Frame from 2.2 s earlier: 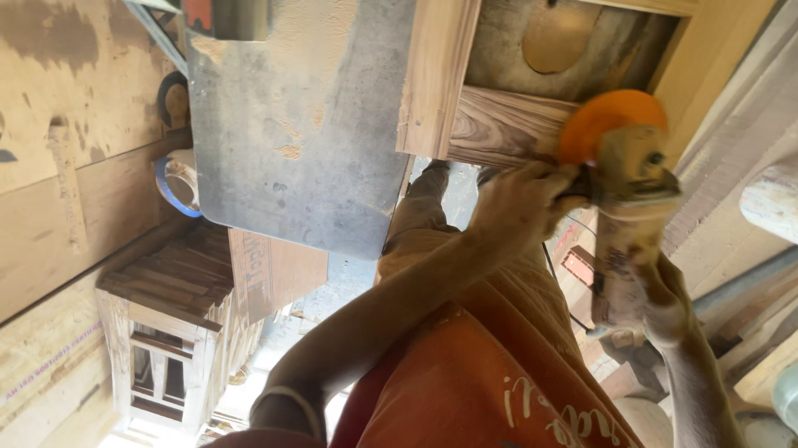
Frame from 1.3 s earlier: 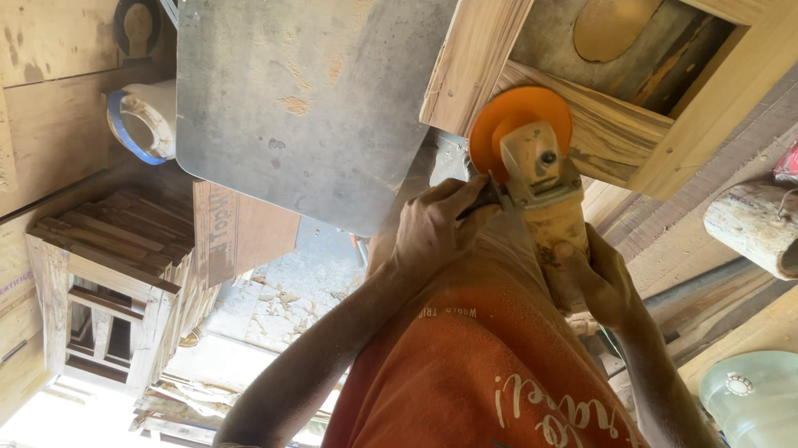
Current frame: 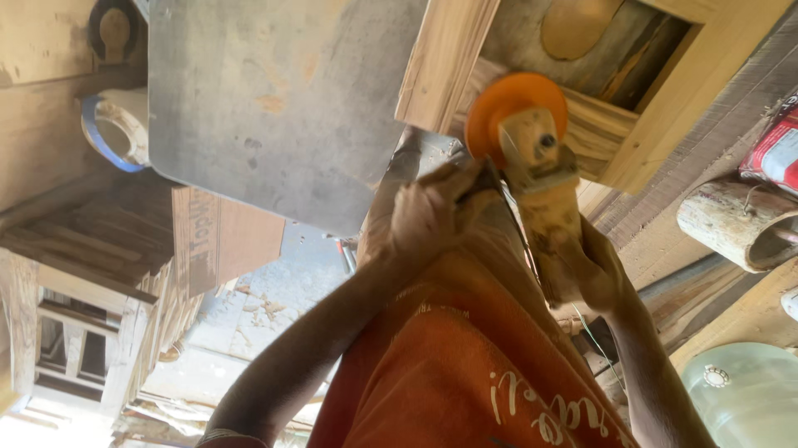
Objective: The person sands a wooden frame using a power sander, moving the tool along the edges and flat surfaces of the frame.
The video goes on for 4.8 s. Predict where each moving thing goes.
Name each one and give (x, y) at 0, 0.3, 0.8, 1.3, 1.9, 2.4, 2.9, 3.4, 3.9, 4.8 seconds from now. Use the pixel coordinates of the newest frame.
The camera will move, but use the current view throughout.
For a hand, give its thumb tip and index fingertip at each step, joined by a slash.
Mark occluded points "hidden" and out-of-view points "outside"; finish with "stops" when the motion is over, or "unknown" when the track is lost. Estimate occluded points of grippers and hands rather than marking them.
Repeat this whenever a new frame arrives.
angle grinder sander with orange disc: (544, 184) (649, 209) (746, 245) (782, 298) (568, 190) (489, 144) (651, 215) (670, 225) (581, 203) (501, 163)
left hand: (490, 196)/(479, 157) (605, 206)/(595, 171) (530, 175)/(498, 89) (618, 242)/(637, 170) (384, 183)/(324, 128) (440, 162)/(435, 125) (611, 204)/(610, 171) (633, 212)/(637, 178) (550, 204)/(554, 171) (456, 172)/(448, 143)
right hand: (557, 230)/(538, 220) (646, 258)/(607, 259) (682, 293)/(676, 285) (704, 328)/(707, 310) (550, 268)/(564, 253) (512, 198)/(510, 197) (658, 261)/(609, 243) (673, 268)/(628, 238) (587, 252)/(557, 248) (524, 210)/(516, 209)

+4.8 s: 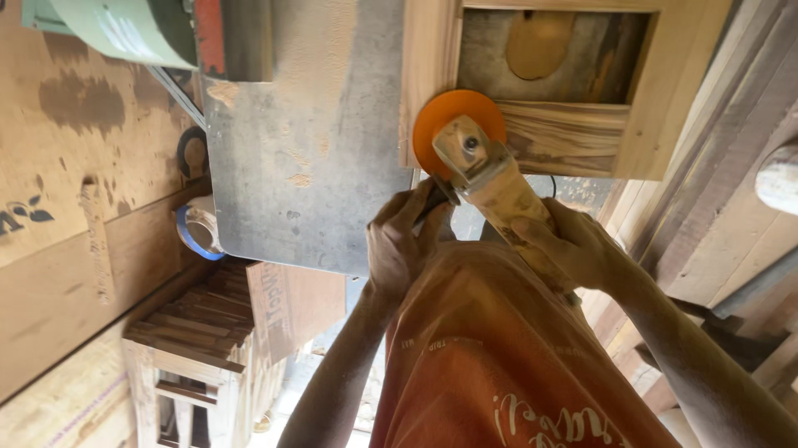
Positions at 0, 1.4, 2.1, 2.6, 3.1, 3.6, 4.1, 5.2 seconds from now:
angle grinder sander with orange disc: (491, 180) (558, 189) (685, 214) (591, 197) (581, 214) (534, 190) (653, 196) (680, 207)
left hand: (446, 198)/(433, 175) (508, 201)/(499, 176) (636, 216)/(628, 187) (551, 204)/(547, 177) (549, 210)/(551, 179) (499, 197)/(498, 168) (606, 187)/(605, 152) (634, 203)/(628, 170)
right hand: (527, 218)/(527, 219) (586, 230)/(571, 227) (699, 261)/(659, 251) (611, 244)/(590, 245) (597, 263)/(570, 258) (557, 247)/(553, 249) (660, 241)/(617, 228) (693, 252)/(646, 249)

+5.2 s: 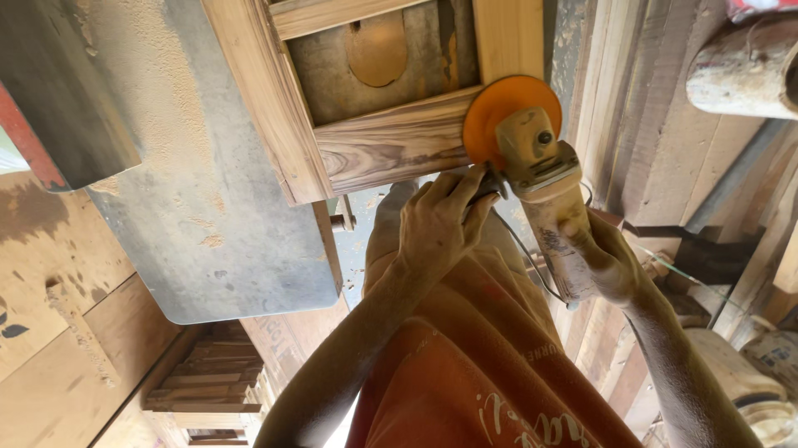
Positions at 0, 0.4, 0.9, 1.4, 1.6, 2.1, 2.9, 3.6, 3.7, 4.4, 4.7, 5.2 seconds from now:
angle grinder sander with orange disc: (546, 183) (665, 141) outside (547, 152) (442, 191) (370, 188) outside (581, 11) (561, 63) (293, 142) (266, 13) outside
left hand: (494, 196)/(480, 165) (526, 188)/(485, 134) (542, 187)/(509, 134) (371, 237)/(314, 234) (394, 248)/(348, 229) (338, 232)/(322, 218) outside (599, 84)/(541, 91) (581, 121)/(534, 135) (324, 185)/(305, 204) (303, 75)/(282, 99) outside
right hand: (570, 225)/(545, 223) (676, 196)/(652, 223) (767, 172)/(762, 161) (573, 214)/(580, 202) (485, 218)/(497, 204) (420, 210)/(432, 198) outside outside (620, 16)/outside (321, 109)/(369, 67) outside outside

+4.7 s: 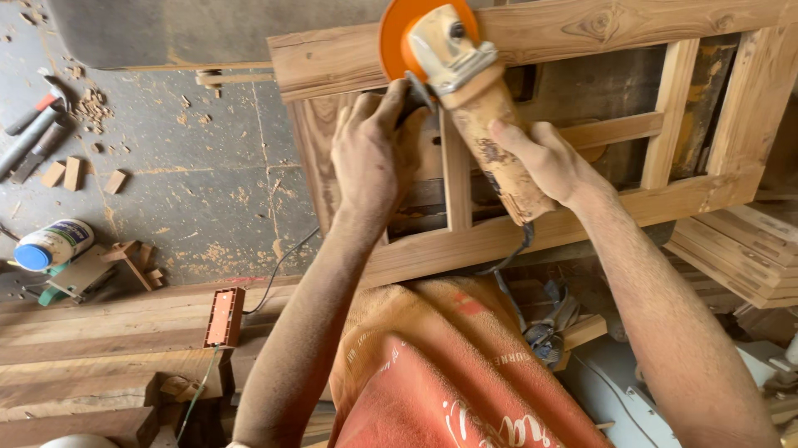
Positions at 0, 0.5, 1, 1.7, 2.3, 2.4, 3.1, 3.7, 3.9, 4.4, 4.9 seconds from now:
angle grinder sander with orange disc: (470, 87) (569, 50) (505, 121) (520, 255) (534, 193) (566, 199) (709, 180) (758, 102) (777, 80) (733, 168) (713, 241)
left hand: (422, 110)/(402, 80) (521, 78)/(496, 52) (465, 153)/(443, 136) (492, 282)/(469, 261) (499, 220)/(478, 198) (524, 218)/(500, 194) (672, 186)/(658, 162) (711, 111)/(702, 87) (699, 53)/(683, 63) (696, 173)/(685, 156) (683, 243)/(672, 215)
right hand: (502, 131)/(493, 157) (600, 85)/(579, 113) (546, 155)/(543, 175) (547, 274)/(543, 254) (565, 226)/(551, 217) (591, 230)/(571, 222) (727, 205)/(692, 201) (787, 135)/(728, 149) outside/(756, 91) (752, 205)/(712, 213) (720, 267)/(686, 263)

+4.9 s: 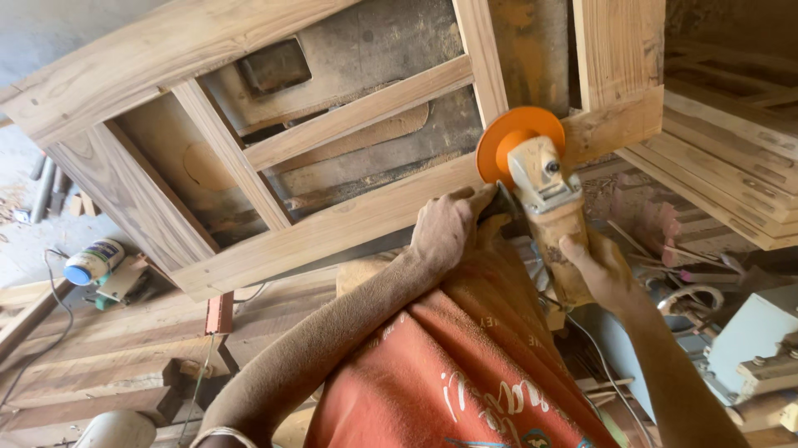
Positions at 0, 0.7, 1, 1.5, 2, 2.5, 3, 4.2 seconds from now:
angle grinder sander with orange disc: (554, 209) outside (293, 19) outside outside (659, 166) (594, 202) outside
left hand: (499, 220)/(492, 186) (332, 15)/outside (263, 60)/(239, 40) outside outside (611, 151)/(602, 129) (554, 196)/(555, 163) outside
right hand: (567, 240)/(551, 233) (413, 23)/(429, 56) (348, 71)/(385, 111) outside (713, 26)/(661, 37) (661, 198)/(623, 203) (597, 239)/(573, 224) outside

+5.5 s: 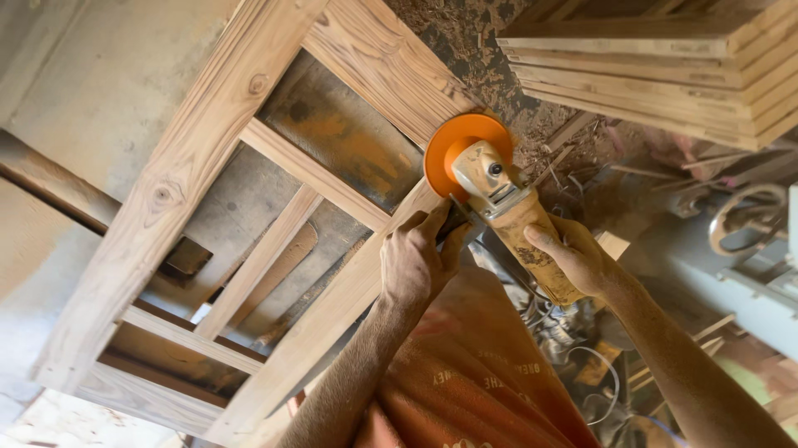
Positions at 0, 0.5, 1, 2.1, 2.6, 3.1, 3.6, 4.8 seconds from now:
angle grinder sander with orange disc: (512, 212) (455, 279) (375, 350) (424, 108) (289, 54) (385, 2) (488, 116) (479, 143)
left hand: (466, 229)/(450, 198) (414, 295)/(401, 270) (347, 378)/(335, 356) (377, 142)/(348, 114) (259, 100)/(246, 90) (327, 53)/(320, 44) (434, 151)/(415, 130) (418, 162)/(404, 133)
right hand: (534, 228)/(516, 228) (472, 300)/(469, 285) (397, 370)/(415, 353) (448, 123)/(450, 131) (321, 75)/(347, 100) (412, 13)/(427, 46) (518, 127)/(509, 130) (499, 164)/(481, 182)

